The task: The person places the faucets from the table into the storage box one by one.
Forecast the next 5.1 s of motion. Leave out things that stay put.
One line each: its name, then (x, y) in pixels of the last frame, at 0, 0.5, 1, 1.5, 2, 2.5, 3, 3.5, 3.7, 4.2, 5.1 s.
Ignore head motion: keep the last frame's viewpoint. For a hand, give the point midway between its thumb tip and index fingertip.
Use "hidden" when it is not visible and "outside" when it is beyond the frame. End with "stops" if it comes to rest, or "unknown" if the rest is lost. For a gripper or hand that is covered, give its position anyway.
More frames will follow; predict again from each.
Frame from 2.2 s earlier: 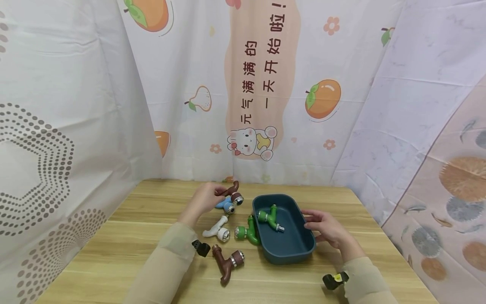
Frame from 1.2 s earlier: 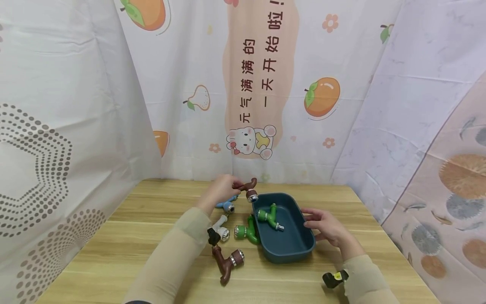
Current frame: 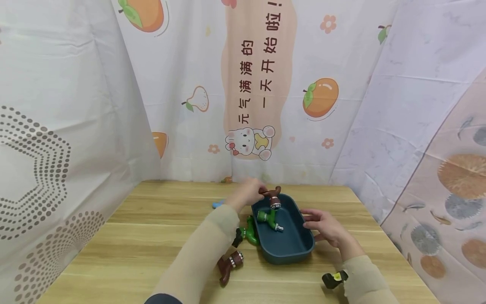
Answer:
brown faucet: (272, 196) (275, 201) (281, 213) stops
left hand: (264, 198) (268, 202) (270, 200) (268, 199) (266, 195) (262, 192) (252, 190) (240, 193) (236, 194) (226, 196) (219, 211)

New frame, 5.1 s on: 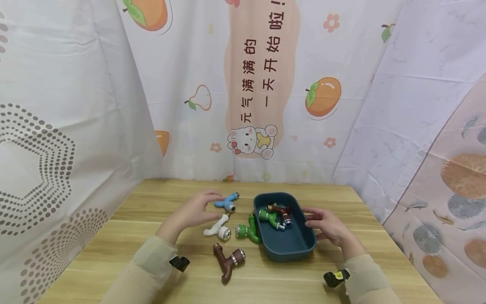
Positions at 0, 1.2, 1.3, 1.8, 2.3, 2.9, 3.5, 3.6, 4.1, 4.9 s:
brown faucet: (229, 263) (229, 263) (229, 263) (229, 263) (228, 262) (227, 262) (227, 254) stops
left hand: (221, 209) (217, 235) (217, 237) (217, 246) (216, 251) (214, 253) (208, 251) (207, 251) (213, 252) (212, 254)

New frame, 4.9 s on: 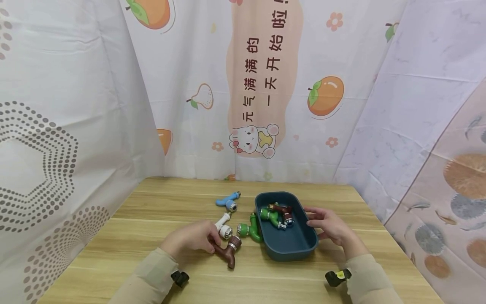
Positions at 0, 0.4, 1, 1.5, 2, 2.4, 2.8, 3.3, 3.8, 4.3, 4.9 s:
brown faucet: (229, 252) (229, 249) (229, 237) (226, 223) (226, 219) (226, 218) (231, 215) (241, 206) (249, 198) (259, 191) (271, 188)
left hand: (213, 253) (213, 251) (215, 241) (214, 227) (213, 224) (214, 222) (219, 219) (229, 211) (237, 203) (248, 196) (259, 191)

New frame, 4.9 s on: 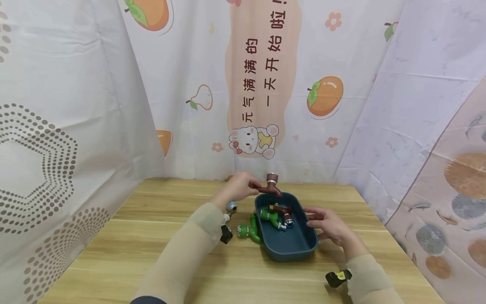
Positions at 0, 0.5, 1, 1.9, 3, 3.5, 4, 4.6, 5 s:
brown faucet: (270, 188) (276, 189) (279, 197) (280, 206) stops
left hand: (259, 192) (265, 193) (267, 200) (268, 200) (272, 194) (271, 190) (265, 187) (256, 185) (248, 185)

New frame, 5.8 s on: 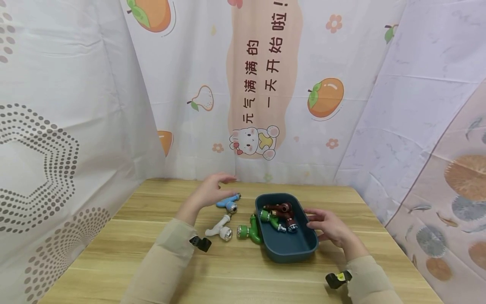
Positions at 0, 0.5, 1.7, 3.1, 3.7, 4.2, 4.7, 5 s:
left hand: (235, 187) (227, 191) (217, 207) (215, 227) (217, 232) stops

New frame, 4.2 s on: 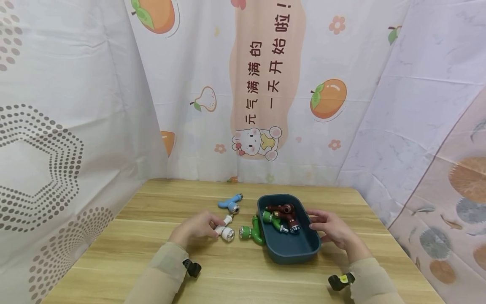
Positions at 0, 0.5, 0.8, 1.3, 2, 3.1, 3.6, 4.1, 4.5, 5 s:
white faucet: (223, 230) (224, 230) (223, 230) (223, 230) (223, 229) (220, 217) (220, 217) (226, 218) (233, 215) (244, 212)
left hand: (219, 235) (219, 235) (218, 235) (219, 236) (218, 235) (216, 223) (217, 222) (223, 223) (230, 221) (240, 219)

